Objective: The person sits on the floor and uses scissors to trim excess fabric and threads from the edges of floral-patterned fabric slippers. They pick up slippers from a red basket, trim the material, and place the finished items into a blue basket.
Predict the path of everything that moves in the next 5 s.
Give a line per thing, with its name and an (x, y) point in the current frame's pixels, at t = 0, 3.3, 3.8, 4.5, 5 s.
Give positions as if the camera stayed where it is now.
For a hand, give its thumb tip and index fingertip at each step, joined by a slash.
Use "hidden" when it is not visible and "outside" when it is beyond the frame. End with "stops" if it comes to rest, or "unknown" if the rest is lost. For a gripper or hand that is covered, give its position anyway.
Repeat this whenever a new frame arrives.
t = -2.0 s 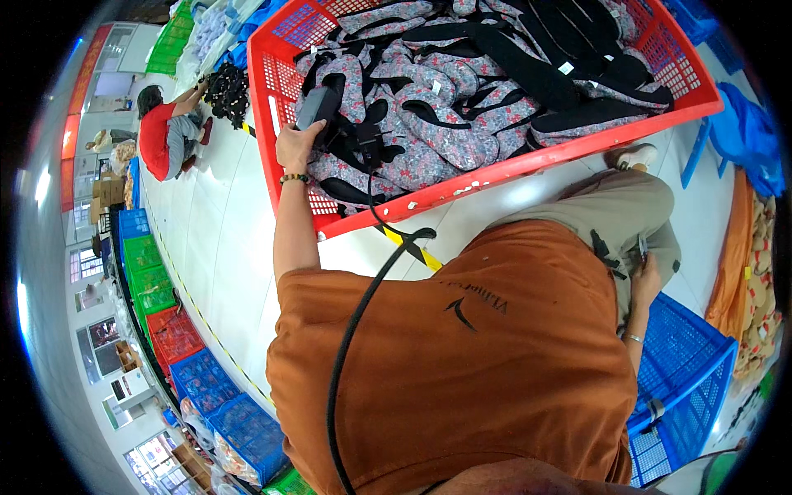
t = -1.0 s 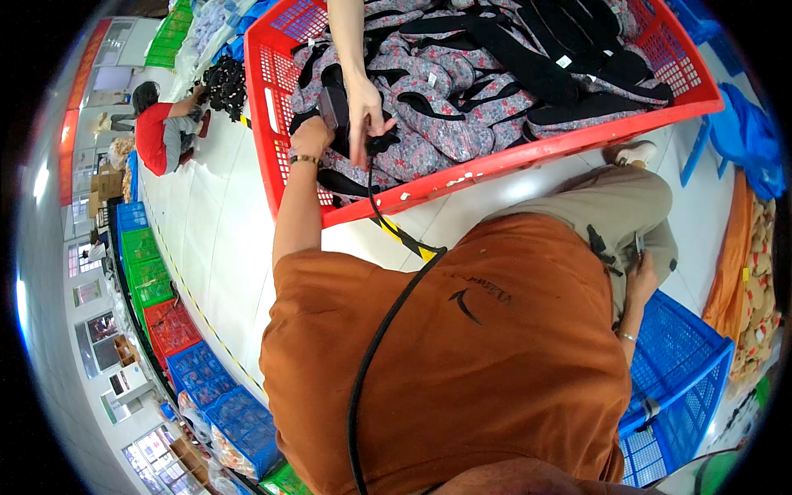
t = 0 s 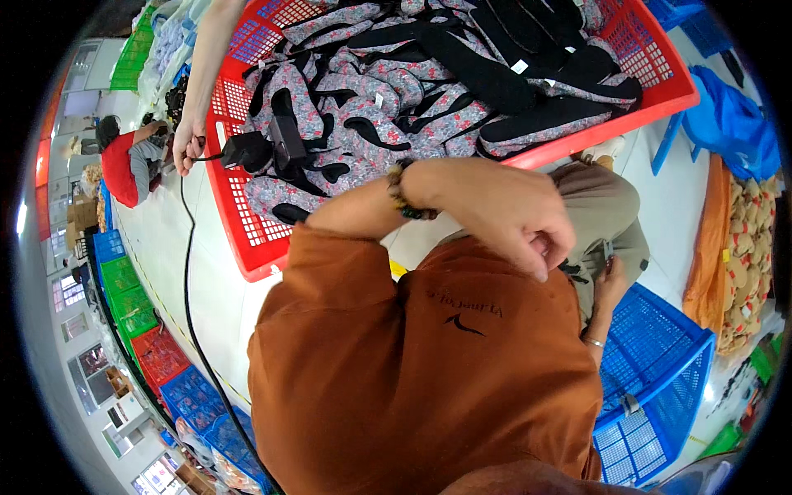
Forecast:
small metal scissors: (608, 251) hidden hidden outside (644, 408)

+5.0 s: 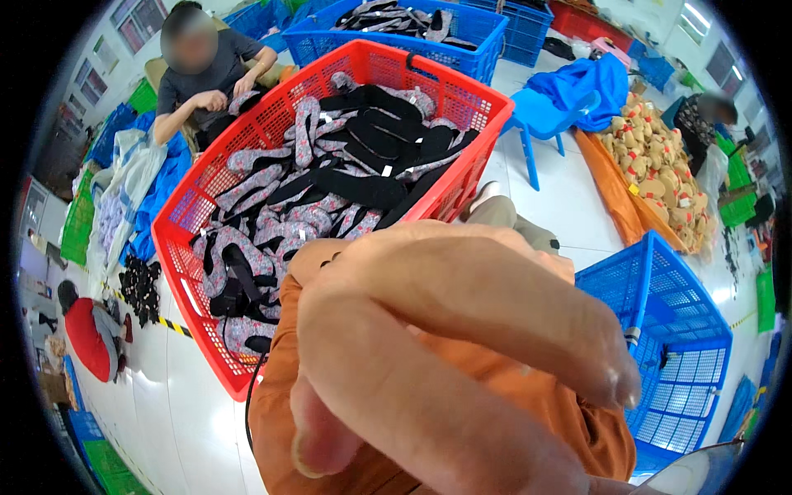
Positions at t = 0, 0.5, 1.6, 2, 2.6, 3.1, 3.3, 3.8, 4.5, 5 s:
small metal scissors: (587, 309) (566, 284) (563, 259) (532, 266) (533, 262) (534, 267) (535, 264) (535, 267) (534, 266) (532, 261)
floral slipper with black sole: hidden hidden (323, 251) (323, 251) (321, 242) (300, 274) (301, 273) (311, 195) (316, 132) (316, 132)
bunch of floral slippers: hidden hidden hidden hidden hidden hidden (335, 244) (335, 244) (324, 220) (325, 207)
left hand: outside (215, 339)/(254, 300) (426, 326)/(451, 312) (301, 192)/(293, 211) (311, 253)/(310, 258) (291, 291)/(283, 300) (297, 284)/(291, 296) (307, 216)/(291, 200) (302, 218)/(306, 231) (296, 194)/(302, 189)
right hand: (518, 267)/(514, 252) (555, 274)/(551, 266) (561, 259)/(565, 257) (532, 271)/(535, 265) (532, 267)/(535, 264) (534, 270)/(537, 267) (533, 267)/(536, 263) (534, 271)/(538, 269) (535, 273)/(537, 268) (530, 264)/(531, 259)

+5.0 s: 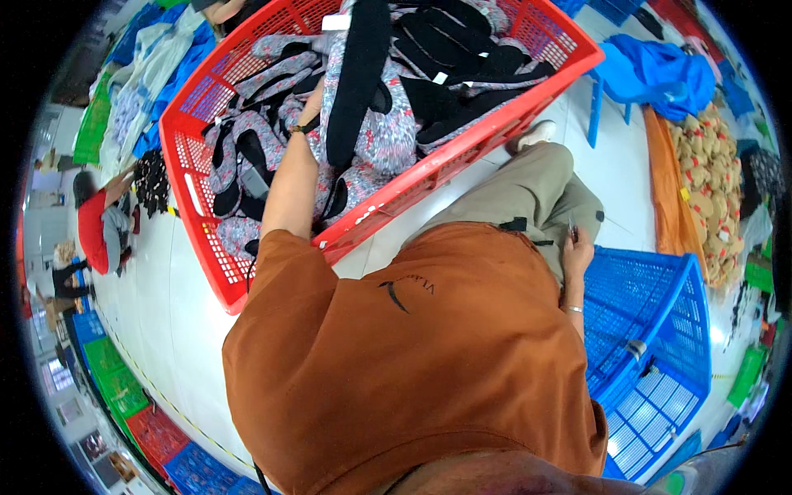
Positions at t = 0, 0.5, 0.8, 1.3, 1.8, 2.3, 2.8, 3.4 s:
small metal scissors: (573, 231) hidden hidden hidden (616, 234) (671, 263) (659, 266) (619, 216)
bunch of floral slippers: (365, 99) (552, 253) (538, 246) (529, 237) stops
floral slipper with black sole: (423, 97) (423, 97) (423, 97) (426, 91) (461, 71) (609, 212) (630, 204) (650, 189)
left hand: (334, 77)/(342, 73) (554, 244)/(558, 245) (546, 195)/(555, 190) (425, 101)/(452, 80) (467, 55)/(461, 39) (605, 168)/(624, 153) (602, 147)/(611, 158) (644, 170)/(657, 151)
right hand: (570, 233)/(573, 229) (640, 243)/(642, 229) (577, 225)/(577, 230) (587, 227)/(586, 220) (603, 233)/(604, 230) (643, 243)/(654, 237) (657, 257)/(653, 252) (606, 203)/(604, 208)

